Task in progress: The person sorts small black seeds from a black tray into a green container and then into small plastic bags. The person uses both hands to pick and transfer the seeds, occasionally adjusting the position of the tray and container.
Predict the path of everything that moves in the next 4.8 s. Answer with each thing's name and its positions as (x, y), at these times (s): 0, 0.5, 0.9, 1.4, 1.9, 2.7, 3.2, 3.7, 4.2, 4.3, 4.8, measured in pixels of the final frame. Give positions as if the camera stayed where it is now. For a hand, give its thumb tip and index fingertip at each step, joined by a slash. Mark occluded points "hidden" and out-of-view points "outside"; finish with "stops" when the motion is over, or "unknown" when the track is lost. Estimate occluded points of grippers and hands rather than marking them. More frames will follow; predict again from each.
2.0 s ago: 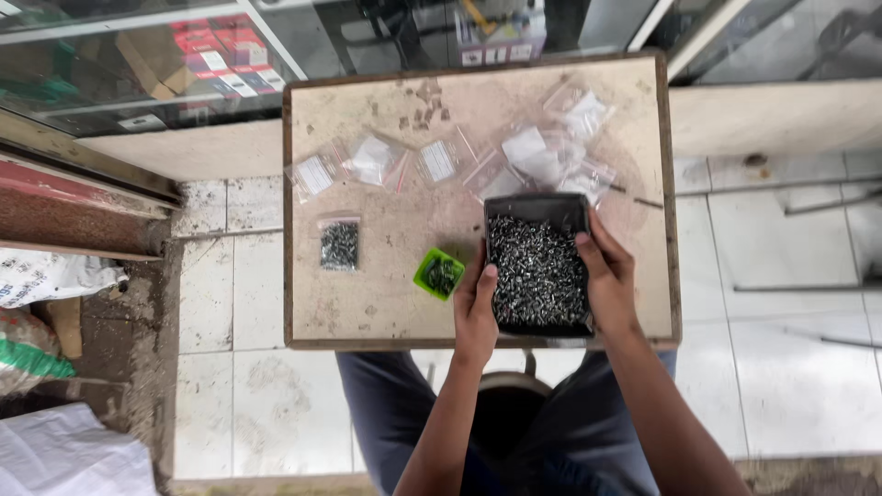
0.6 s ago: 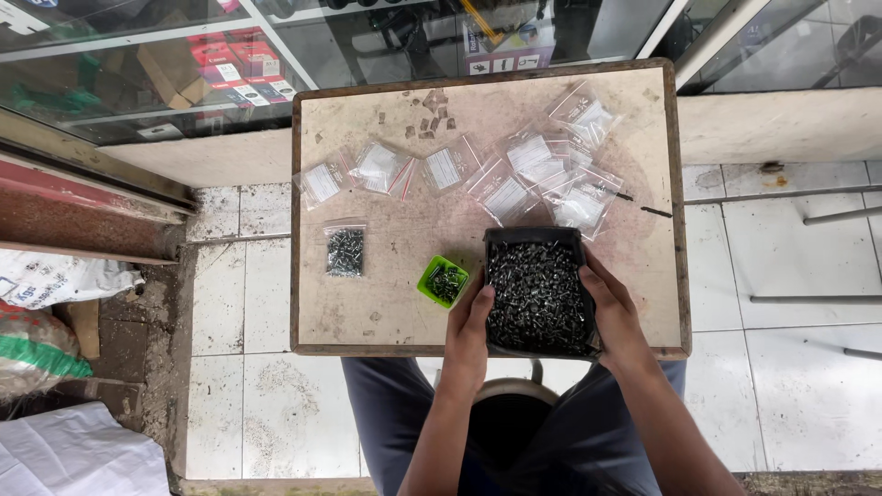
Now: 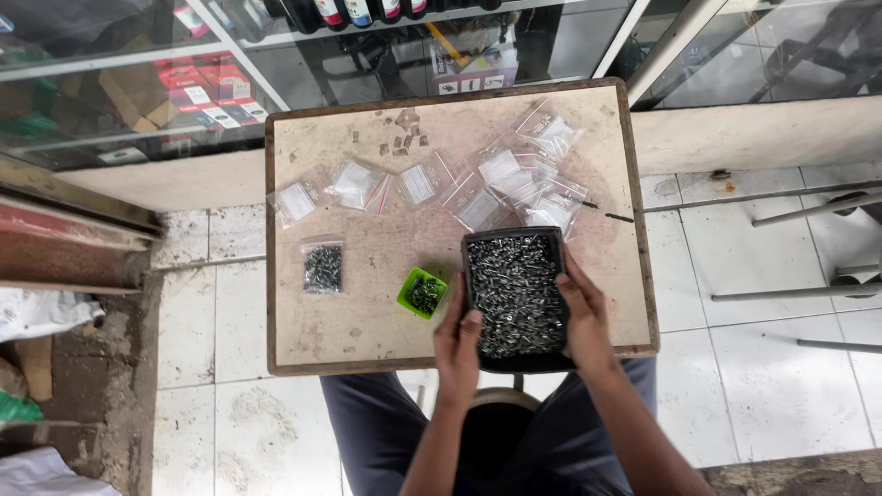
black tray of seeds: (517, 299) (514, 281) stops
left hand: (474, 314)/(463, 279) (517, 360)/(489, 317) (518, 366)/(529, 344) (446, 416)/(433, 390) (498, 359)/(514, 334) (502, 355)/(514, 336) (501, 355)/(514, 337) (509, 359)/(513, 336) (496, 356)/(509, 336) stops
right hand: (558, 275)/(561, 244) (559, 263)/(558, 239) (575, 269)/(566, 251) (568, 272)/(557, 258) (567, 274)/(559, 260) (567, 276)/(560, 259) (584, 271)/(569, 258) (590, 270)/(579, 261) (517, 265)/(517, 243) (518, 270)/(516, 248) (525, 262)/(518, 252)

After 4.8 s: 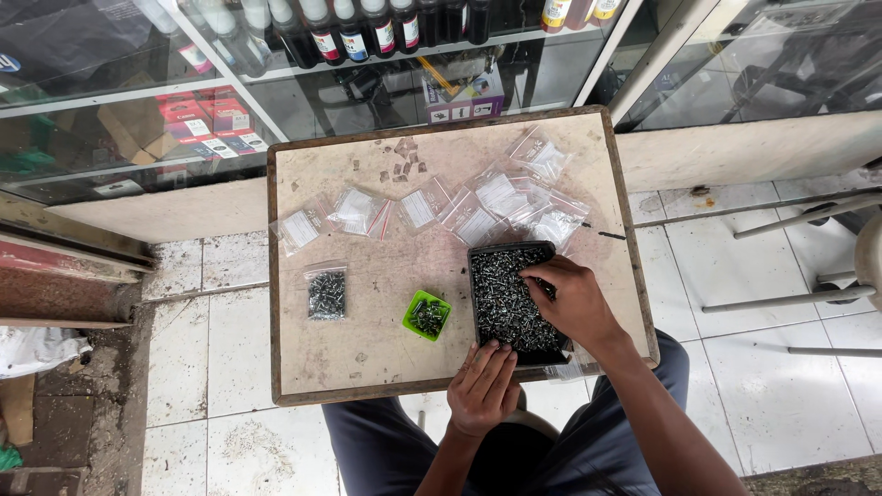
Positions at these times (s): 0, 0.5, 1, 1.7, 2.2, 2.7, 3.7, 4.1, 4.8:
left hand: (505, 377)/(515, 356) (503, 374)/(516, 356) (502, 374)/(515, 356) (509, 379)/(517, 356) (510, 379)/(517, 356) (515, 380)/(517, 356) (505, 374)/(517, 356) (506, 376)/(517, 356) (527, 373)/(519, 359)
right hand: (527, 281)/(519, 273) (526, 278)/(520, 274) (523, 275)/(525, 279) (557, 264)/(534, 265) (566, 255)/(554, 255) (568, 307)/(550, 320) (543, 309)/(542, 311) (532, 273)/(538, 278) (553, 261)/(553, 264)

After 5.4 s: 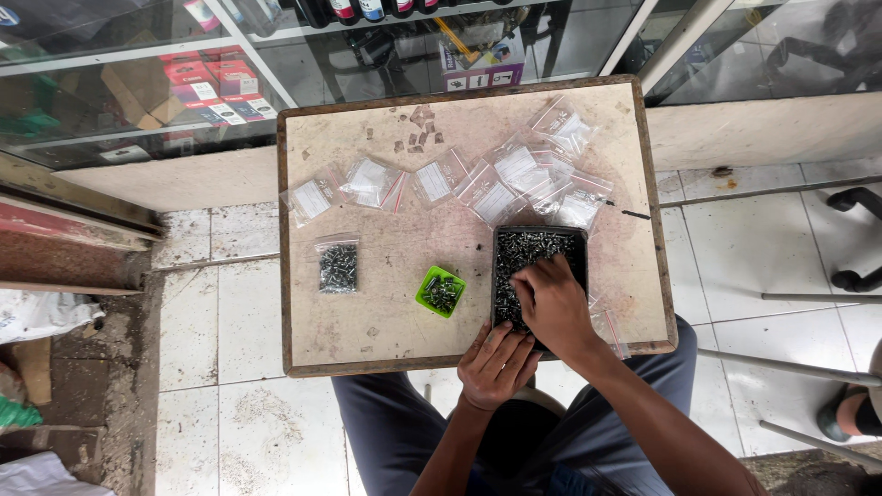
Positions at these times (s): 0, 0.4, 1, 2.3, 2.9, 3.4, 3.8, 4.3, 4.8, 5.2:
black tray of seeds: (540, 289) (540, 289) (540, 289) (541, 288) (542, 288) (538, 289) (517, 281) stops
left hand: (539, 352)/(533, 341) (539, 353)/(533, 341) (537, 353)/(533, 340) (540, 352)/(538, 337) (543, 351)/(540, 337) (537, 347)/(534, 346) (526, 340)/(528, 339) stops
right hand: (517, 281)/(520, 288) (523, 264)/(520, 260) (512, 250)/(510, 264) (534, 315)/(533, 317) (540, 324)/(541, 327) (523, 306)/(527, 313) (511, 289)/(511, 291) (506, 286)/(514, 290) (543, 279)/(531, 270) (512, 259)/(503, 260)

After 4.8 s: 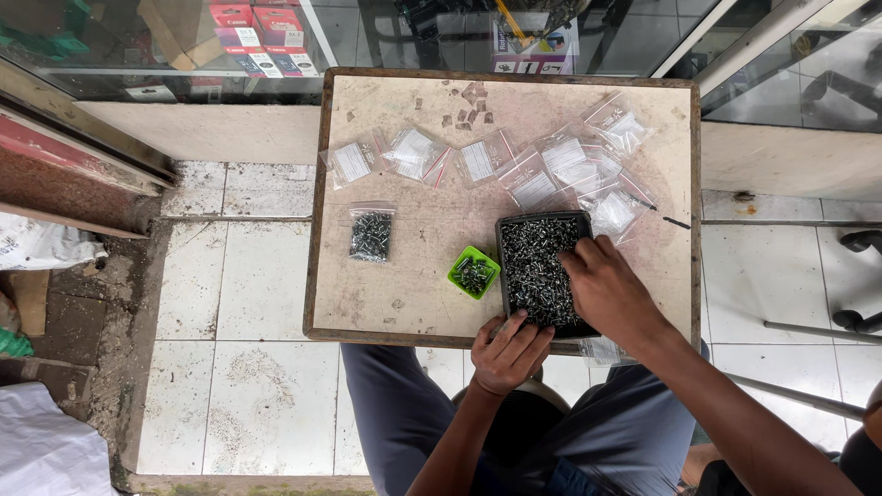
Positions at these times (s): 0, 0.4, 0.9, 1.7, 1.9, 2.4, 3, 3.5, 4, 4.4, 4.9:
right hand: (577, 273)/(565, 263) (551, 249)/(543, 249) (510, 238)/(511, 240) (552, 270)/(552, 273) (551, 261)/(539, 243) (535, 269)/(530, 258) (520, 263)/(508, 258) (546, 266)/(541, 253) (545, 258)/(542, 254) (563, 247)/(553, 237) (545, 249)/(543, 244)

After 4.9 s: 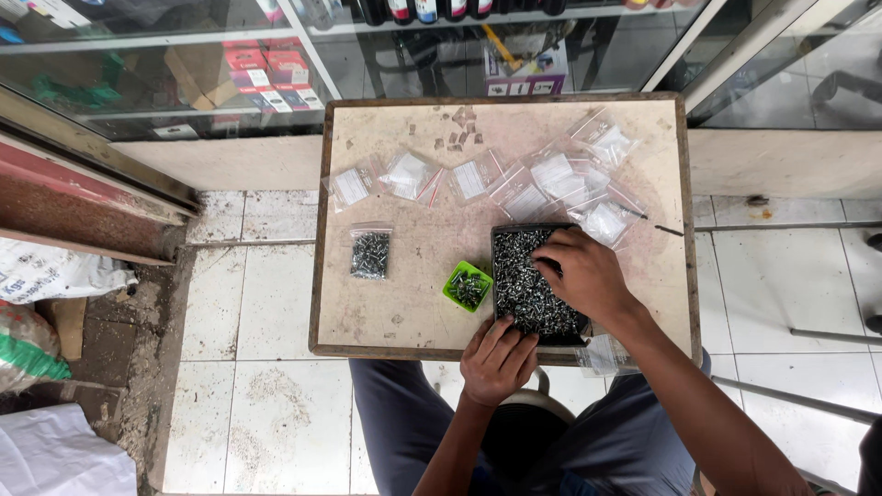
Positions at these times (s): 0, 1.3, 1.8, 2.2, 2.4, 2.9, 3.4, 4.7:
left hand: (534, 345)/(537, 337) (535, 352)/(541, 338) (533, 356)/(542, 338) (531, 355)/(541, 338) (532, 355)/(542, 338) (532, 355)/(541, 338) (533, 352)/(541, 337) (476, 308)/(446, 267)
right hand: (537, 262)/(535, 257) (519, 316)/(522, 317) (538, 278)/(538, 284) (528, 312)/(527, 307) (522, 293)/(528, 293) (542, 262)/(531, 255) (536, 284)/(526, 270) (536, 278)/(529, 271)

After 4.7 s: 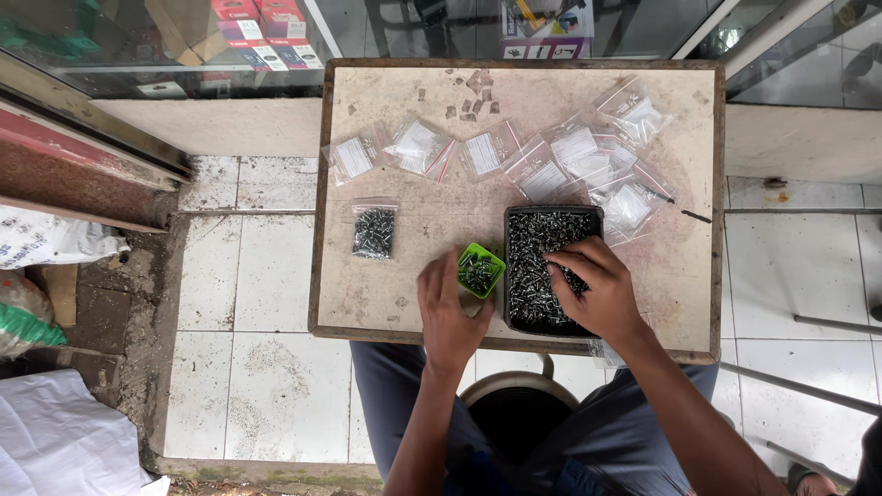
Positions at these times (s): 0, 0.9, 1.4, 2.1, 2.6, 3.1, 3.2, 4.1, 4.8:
left hand: (485, 292)/(454, 249) (487, 279)/(461, 247) (487, 280)/(461, 248) (484, 282)/(465, 251) (484, 281)/(469, 254) stops
right hand: (552, 264)/(545, 257) (544, 246)/(537, 240) (535, 255)/(521, 235) (581, 249)/(569, 230) (560, 278)/(527, 254) (591, 242)/(572, 226) (580, 239)/(565, 228) (555, 232)/(551, 223) (599, 221)/(590, 222)

